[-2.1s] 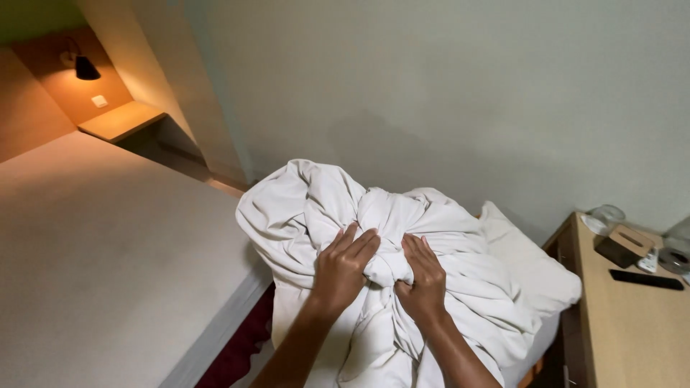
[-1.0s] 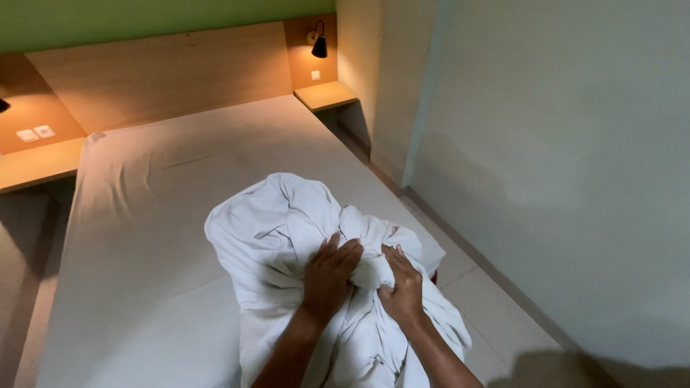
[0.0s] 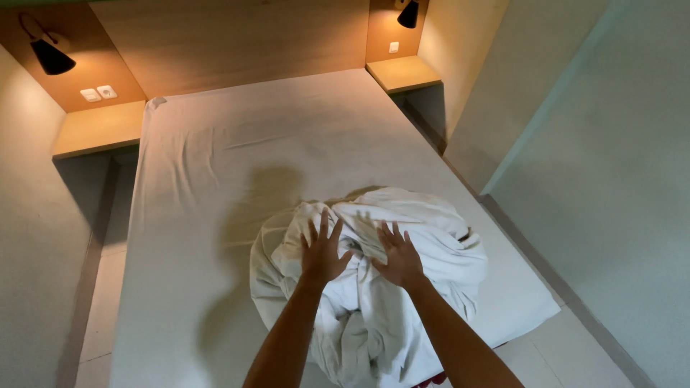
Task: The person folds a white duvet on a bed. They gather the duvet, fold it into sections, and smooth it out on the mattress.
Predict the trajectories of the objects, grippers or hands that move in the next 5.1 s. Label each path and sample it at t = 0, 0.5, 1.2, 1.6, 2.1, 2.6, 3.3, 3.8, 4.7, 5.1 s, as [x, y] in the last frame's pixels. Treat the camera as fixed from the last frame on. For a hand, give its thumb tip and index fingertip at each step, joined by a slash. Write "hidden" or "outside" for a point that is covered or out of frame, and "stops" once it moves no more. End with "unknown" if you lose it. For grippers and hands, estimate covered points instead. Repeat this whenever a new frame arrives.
white duvet: [367, 275] [367, 275] [367, 275] [371, 268] [364, 277] [367, 257] [380, 266] [383, 255] [389, 247] [394, 247]
left hand: [351, 254]/[339, 218] [351, 253]/[340, 223] [384, 267]/[379, 238] [407, 264]/[402, 226] [399, 257]/[400, 238] [414, 214]/[417, 190] [394, 244]/[386, 223] [357, 269]/[351, 249] [368, 303]/[360, 274] [363, 341]/[371, 301]
right hand: [372, 261]/[380, 229] [394, 268]/[401, 237] [423, 277]/[430, 249] [416, 272]/[422, 230] [418, 260]/[414, 233] [435, 212]/[431, 185] [424, 245]/[430, 211] [420, 274]/[425, 242] [387, 302]/[392, 266] [394, 293]/[392, 267]

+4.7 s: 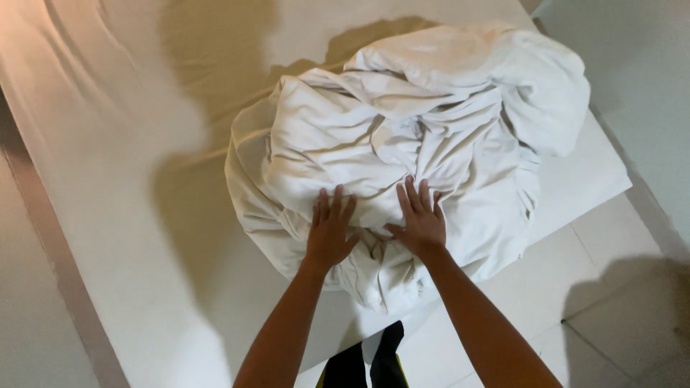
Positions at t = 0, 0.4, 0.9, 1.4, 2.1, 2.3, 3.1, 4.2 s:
white duvet: [399, 156] [405, 154] [408, 151] [439, 162] [472, 182] [452, 182] [505, 217] outside
left hand: [361, 233]/[352, 195] [352, 282]/[365, 233] [344, 260]/[352, 241] [381, 227]/[354, 174] [401, 156]/[426, 125] [414, 164]/[437, 130] [509, 194]/[535, 171] [518, 278]/[518, 231]
right hand: [386, 232]/[400, 185] [396, 214]/[398, 180] [405, 215]/[403, 186] [447, 217]/[440, 184] [500, 188]/[511, 146] [463, 186]/[501, 134] [522, 211]/[541, 161] [589, 283]/[630, 243]

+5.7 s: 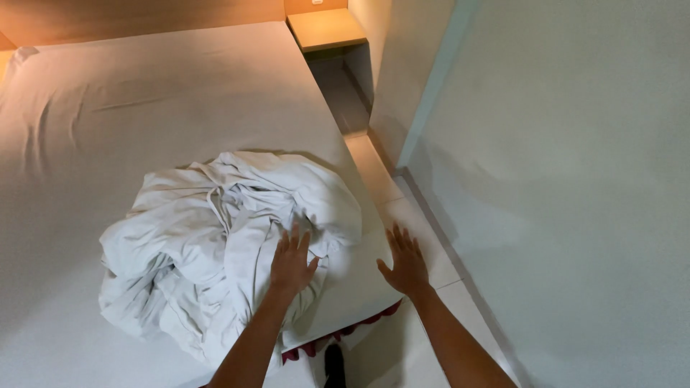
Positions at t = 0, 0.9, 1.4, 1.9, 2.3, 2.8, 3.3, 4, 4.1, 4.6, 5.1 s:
white duvet: [226, 248] [277, 193] [266, 198] [241, 217] [230, 231] [233, 206] [239, 208] [234, 183] [234, 181] [236, 176] [224, 174]
left hand: [317, 260]/[306, 231] [336, 205]/[333, 177] [333, 195]/[332, 177] [336, 212]/[332, 191] [310, 226]/[304, 191] [294, 181]/[295, 162] [305, 152]/[304, 144] [280, 104]/[275, 93] [275, 102]/[271, 92] [283, 127]/[270, 119] [283, 154]/[266, 142]
right hand: [380, 261]/[390, 228] [342, 219]/[354, 182] [357, 197]/[348, 177] [363, 204]/[352, 187] [356, 209]/[343, 191] [341, 170]/[333, 156] [310, 158]/[313, 132] [297, 112]/[282, 95] [292, 107]/[278, 91] [293, 125]/[281, 110] [296, 165]/[276, 142]

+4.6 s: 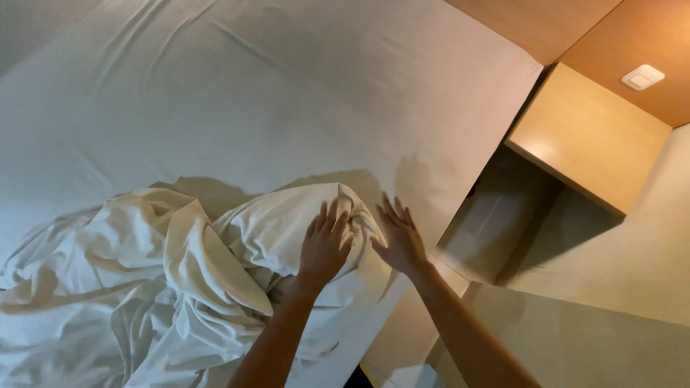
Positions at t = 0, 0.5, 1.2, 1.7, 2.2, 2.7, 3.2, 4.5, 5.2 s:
white duvet: [194, 286] [193, 260] [231, 234] [214, 259] [205, 273] [192, 267] [181, 266] [219, 261] [224, 261]
left hand: [351, 239]/[345, 210] [323, 266]/[312, 234] [292, 248]/[294, 215] [301, 263]/[285, 228] [284, 253]/[283, 233] [233, 221]/[238, 184] [285, 236]/[260, 205] [224, 221]/[205, 189] [292, 206]/[295, 186]
right hand: [374, 237]/[379, 201] [329, 288]/[334, 233] [337, 266]/[343, 212] [346, 263]/[345, 224] [356, 264]/[350, 232] [379, 213]/[364, 183] [336, 232]/[335, 199] [407, 232]/[402, 209] [332, 250]/[332, 214]

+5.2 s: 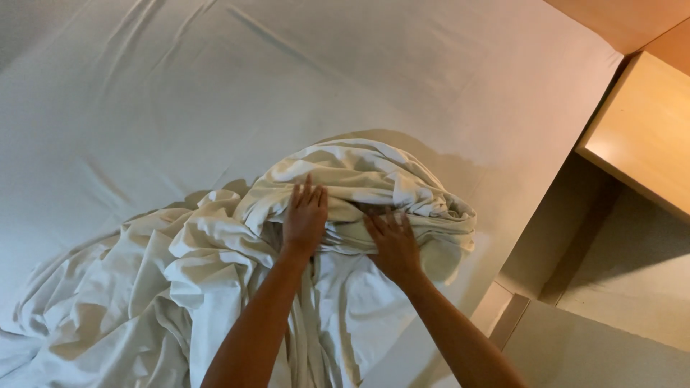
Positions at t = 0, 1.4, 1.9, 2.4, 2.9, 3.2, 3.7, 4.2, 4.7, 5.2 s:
white duvet: [248, 269] [249, 263] [240, 251] [242, 237] [261, 225] [269, 237] [267, 296] outside outside outside
left hand: [320, 205]/[322, 182] [337, 246]/[325, 197] [336, 248]/[346, 240] [347, 251]/[344, 244] [358, 254]/[352, 220] [383, 283]/[389, 274] outside/[433, 347] outside outside outside
right hand: [366, 255]/[365, 214] [371, 258]/[385, 204] [379, 264]/[383, 216] [354, 209]/[372, 176] [382, 255]/[380, 235] [405, 287]/[407, 250] outside/[485, 366] outside outside outside

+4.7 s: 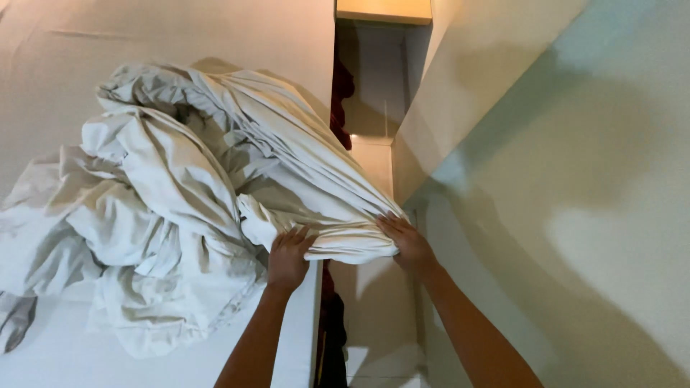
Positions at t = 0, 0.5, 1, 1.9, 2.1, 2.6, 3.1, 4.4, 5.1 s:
white duvet: [189, 205] [164, 232] [167, 250] [201, 288] [211, 291] [261, 315] [210, 363] stops
left hand: [300, 257]/[314, 236] [263, 334]/[277, 307] [245, 364]/[264, 339] outside outside outside outside outside outside
right hand: [395, 251]/[376, 221] [368, 320]/[352, 289] [366, 370]/[347, 333] outside outside outside outside outside outside

